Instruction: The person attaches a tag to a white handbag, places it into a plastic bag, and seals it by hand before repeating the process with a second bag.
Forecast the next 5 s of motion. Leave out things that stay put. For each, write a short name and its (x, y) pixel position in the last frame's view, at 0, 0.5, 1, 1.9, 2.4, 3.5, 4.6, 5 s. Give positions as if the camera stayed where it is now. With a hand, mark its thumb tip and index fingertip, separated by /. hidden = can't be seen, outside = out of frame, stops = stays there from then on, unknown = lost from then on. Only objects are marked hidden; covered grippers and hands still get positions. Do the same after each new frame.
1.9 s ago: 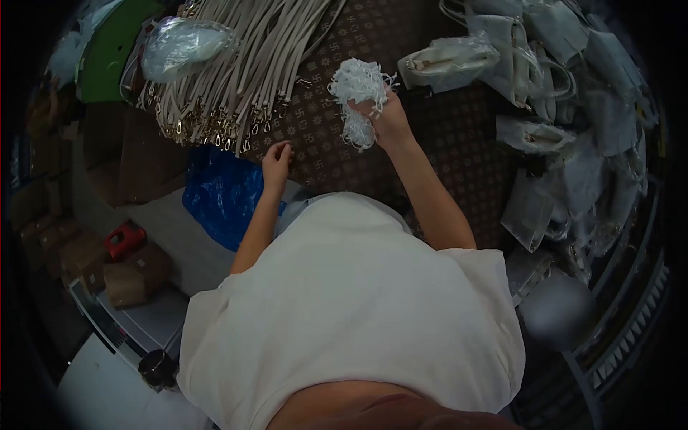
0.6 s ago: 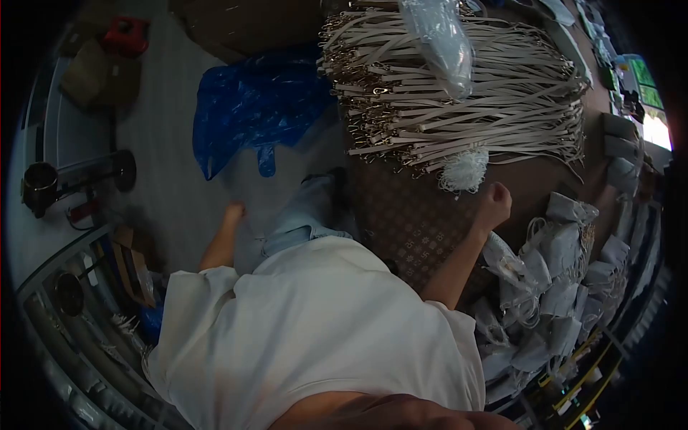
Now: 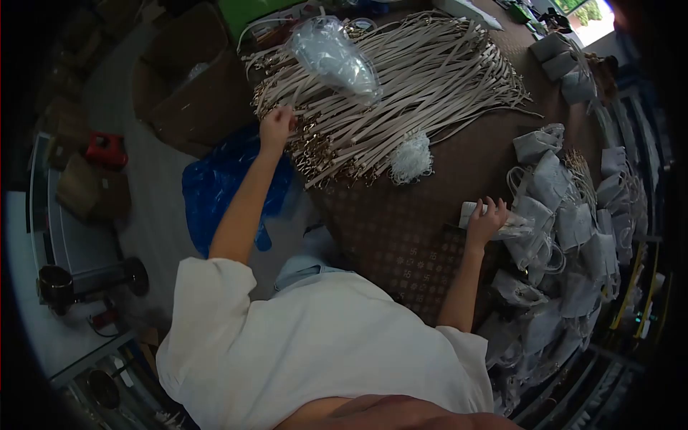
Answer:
stack of clear plastic bags: (334, 59) (343, 63) (428, 39) (407, 98) (401, 99) (398, 115) stops
white handbag: (492, 220) (497, 219) (487, 237) (465, 278) stops
clear plastic zip bag: hidden hidden hidden hidden (404, 129) (444, 201) (421, 208) (426, 216)
left hand: (289, 107)/(293, 114) (333, 48)/(329, 53) (406, 22)/(413, 21) (400, 112)/(412, 105) (396, 94)/(397, 92) (438, 176)/(430, 173) (407, 235)/(415, 230) (397, 226)/(398, 226)
right hand: (477, 203)/(489, 198) (505, 222)/(522, 247) (486, 251)/(485, 252) (411, 145)/(416, 141) (421, 142)/(421, 148) (435, 225)/(438, 221) (404, 234)/(402, 236) (402, 226)/(399, 229)

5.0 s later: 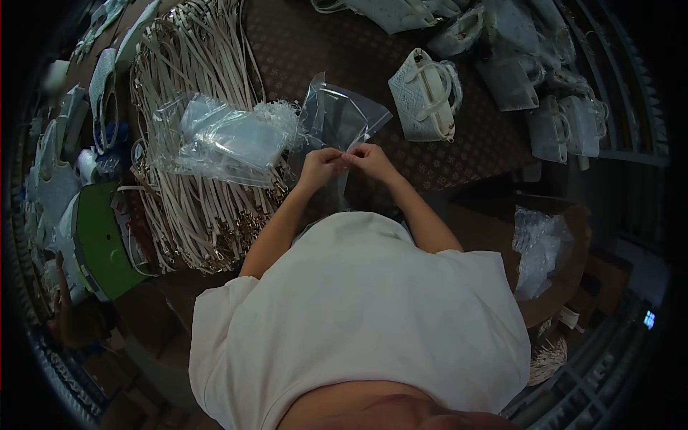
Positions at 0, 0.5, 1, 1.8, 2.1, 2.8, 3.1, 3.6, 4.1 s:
white handbag: (424, 97) (424, 97) (424, 97) (449, 144) (400, 140) (396, 110) (392, 109) (406, 103) (412, 104)
clear plastic zip bag: (339, 127) (339, 132) (350, 146) (368, 106) (360, 89) (348, 95) (343, 103) (347, 98) (343, 102)
left hand: (342, 162)/(344, 159) (347, 157)/(346, 153) (290, 121)/(294, 125) (348, 85)/(345, 78) (362, 98)/(355, 93) (350, 145)/(349, 132) (376, 153)/(371, 149) (351, 139)/(344, 144) (351, 142)/(345, 143)
right hand: (343, 157)/(347, 159) (369, 108)/(374, 106) (379, 193)/(375, 185) (476, 145)/(462, 140) (432, 143)/(420, 141) (424, 117)/(413, 114) (422, 116)/(411, 112) (439, 109)/(426, 104) (440, 110)/(425, 105)

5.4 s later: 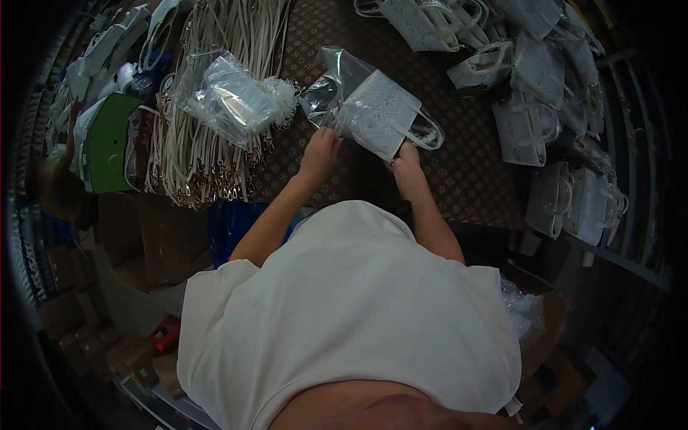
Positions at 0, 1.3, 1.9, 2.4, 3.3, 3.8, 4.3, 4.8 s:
white handbag: (380, 115) (379, 168) (365, 163) (376, 165) (394, 134) (387, 149) (398, 153) (401, 155)
clear plastic zip bag: (346, 97) (382, 156) (369, 150) (378, 155) (391, 131) (382, 146) (399, 152) (403, 154)
left hand: (338, 138)/(333, 136) (341, 163)/(346, 154) (352, 137)/(351, 132) (321, 163)/(324, 164) (297, 127)/(302, 118) (304, 132)/(309, 122) (307, 128)/(313, 123) (330, 131)/(332, 114)
right hand: (401, 127)/(395, 123) (399, 116)/(404, 115) (385, 153)/(383, 149) (428, 171)/(426, 164) (477, 161)/(475, 158) (444, 172)/(452, 159) (469, 175)/(474, 176) (466, 187)/(469, 174)

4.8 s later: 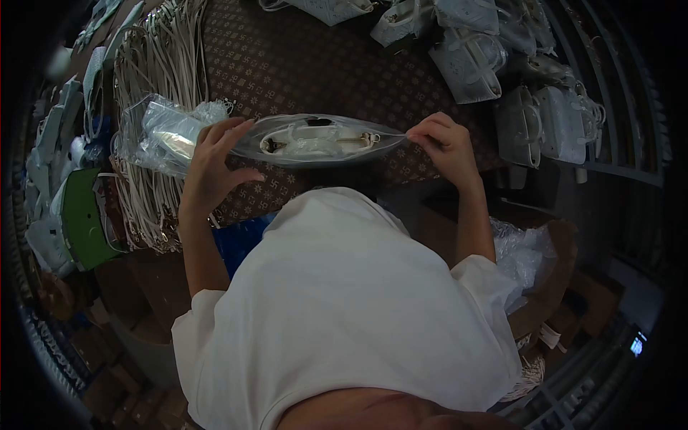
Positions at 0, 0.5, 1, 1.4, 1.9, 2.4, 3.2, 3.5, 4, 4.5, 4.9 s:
white handbag: (318, 141) (286, 142) (287, 141) (351, 148) (330, 143) (318, 145) (200, 44) (170, 57) stops
clear plastic zip bag: (318, 140) (299, 142) (298, 140) (337, 144) (332, 140) (322, 144) (189, 49) (167, 61) stops
clear plastic zip bag: hidden hidden hidden hidden hidden hidden hidden hidden (165, 148) (259, 129) (315, 106)
left hand: (247, 143)/(243, 125) (385, 146)/(393, 123) (407, 136)/(403, 132) (377, 130)/(378, 125) (242, 154)/(243, 147) (234, 159)/(231, 150) (151, 67)/(157, 66) (195, 130)/(185, 130) (139, 142)/(139, 146) (198, 64)/(207, 69) (321, 118)/(310, 114)
right hand: (412, 146)/(411, 132) (416, 139)/(418, 137) (418, 133)/(421, 132) (422, 130)/(424, 128) (428, 124)/(426, 122) (385, 121)/(399, 122) (414, 110)/(409, 118) (388, 120)/(385, 128) (356, 120)/(358, 123) (292, 142)/(290, 114) (320, 141)/(313, 145)

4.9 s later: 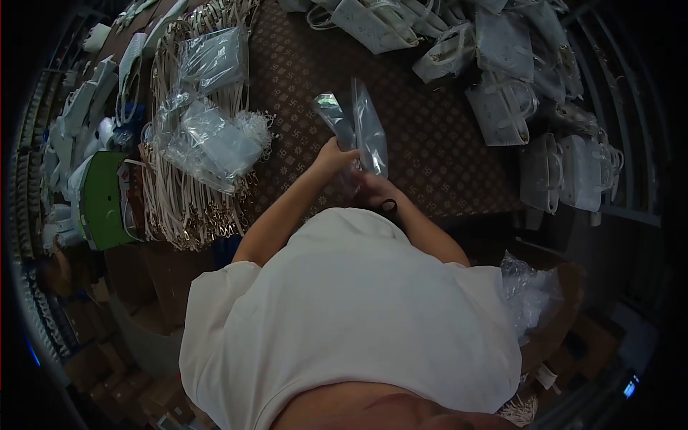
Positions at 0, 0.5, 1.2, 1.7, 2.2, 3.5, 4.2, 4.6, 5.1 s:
clear plastic zip bag: (356, 134) (354, 148) (351, 138) (332, 130) (335, 121) (323, 114) (312, 107) (313, 116) (307, 122)
white handbag with black tag: (372, 26) (372, 26) (372, 26) (372, 26) (372, 26) (356, 35) (370, 139) (371, 126) (367, 134)
left hand: (361, 147)/(349, 141) (335, 155)/(337, 130) (337, 175)/(341, 155) (360, 160)/(359, 152) (327, 125)/(327, 123) (294, 105)/(293, 108) (345, 123)/(340, 117) (321, 160)/(309, 154) (321, 160)/(319, 158)
right hand: (357, 169)/(350, 172) (373, 148)/(396, 132) (392, 146)/(395, 146) (357, 151)/(359, 157) (371, 127)/(380, 130) (382, 38)/(384, 34) (394, 153)/(386, 154) (398, 145)/(387, 139) (382, 161)/(378, 153)

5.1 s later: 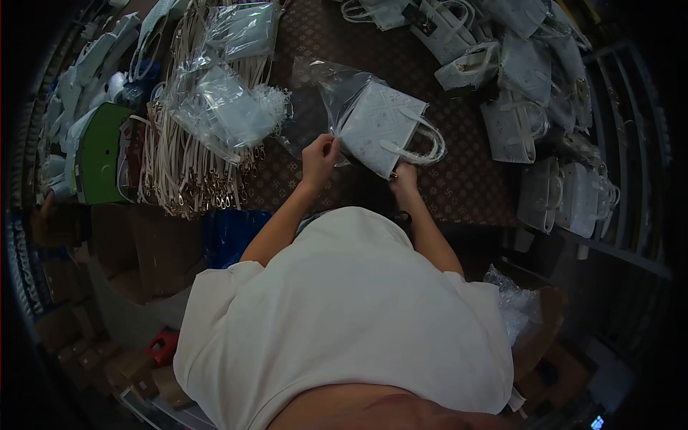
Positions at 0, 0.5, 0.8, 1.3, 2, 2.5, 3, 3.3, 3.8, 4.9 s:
clear plastic zip bag: (328, 104) (321, 113) (329, 108) (331, 107) (338, 110) (350, 131) (380, 97) (378, 114) stops
white handbag with black tag: (382, 128) (367, 132) (368, 127) (362, 119) (359, 126) (359, 153) (381, 100) (377, 121) (361, 123) (374, 117)
left hand: (336, 144)/(333, 141) (355, 125)/(358, 120) (336, 136)/(343, 126) (326, 156)/(323, 152) (320, 163)/(314, 160) (316, 187)/(315, 181) (312, 93)/(306, 92) (301, 98)/(297, 97) (302, 121)/(310, 112) (301, 96)/(299, 92)
right hand: (393, 156)/(390, 148) (378, 155)/(373, 152) (377, 147)/(371, 145) (372, 140)/(366, 135) (418, 142)/(409, 148) (400, 170)/(399, 152) (452, 100)/(452, 104) (458, 111)/(463, 106) (344, 120)/(346, 110) (457, 131)/(460, 120)

